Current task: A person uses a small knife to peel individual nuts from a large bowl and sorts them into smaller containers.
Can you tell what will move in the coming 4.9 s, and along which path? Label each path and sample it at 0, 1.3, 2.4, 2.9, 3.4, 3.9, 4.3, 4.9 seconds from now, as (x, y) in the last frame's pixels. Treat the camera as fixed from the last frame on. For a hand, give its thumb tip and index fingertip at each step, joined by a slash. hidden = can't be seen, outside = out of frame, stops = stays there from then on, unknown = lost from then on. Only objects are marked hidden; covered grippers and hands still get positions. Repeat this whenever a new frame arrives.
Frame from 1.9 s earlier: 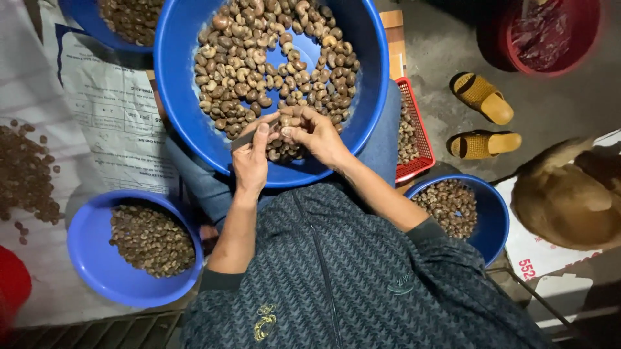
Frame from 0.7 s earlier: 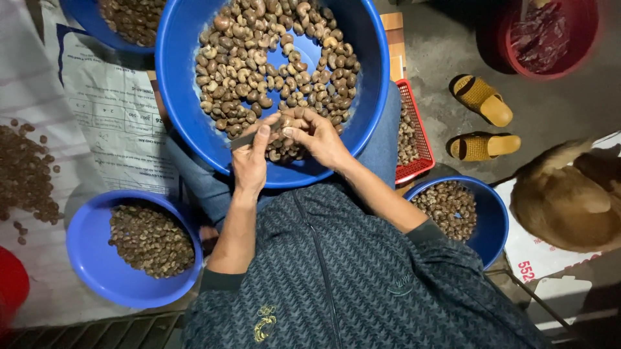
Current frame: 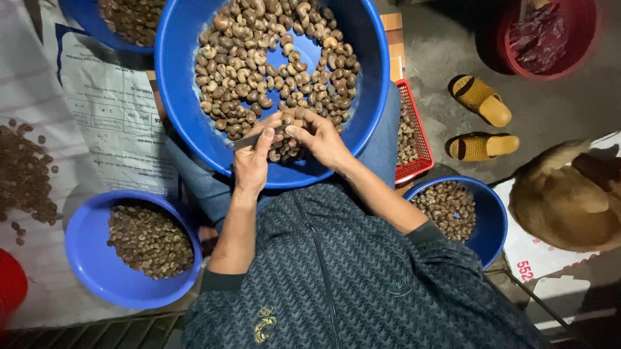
right hand: (289, 129)/(286, 112) (288, 135)/(284, 115) (286, 136)/(286, 119) (287, 136)/(288, 116) (287, 140)/(289, 118) (286, 139)/(289, 119) (285, 140)/(288, 121) (284, 138)/(288, 124)

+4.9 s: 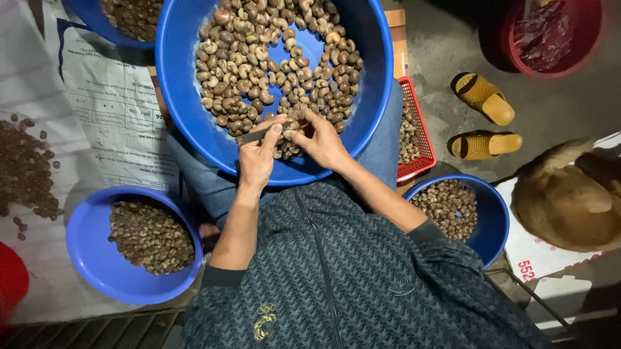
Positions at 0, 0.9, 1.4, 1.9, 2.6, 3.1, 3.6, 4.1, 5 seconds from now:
right hand: (285, 135)/(290, 122) (288, 135)/(291, 122) (294, 127)/(293, 116) (293, 128)/(288, 117) (296, 122)/(289, 114) (294, 125)/(288, 108) (294, 125)/(289, 114) (291, 129)/(289, 110) (294, 125)/(284, 116)

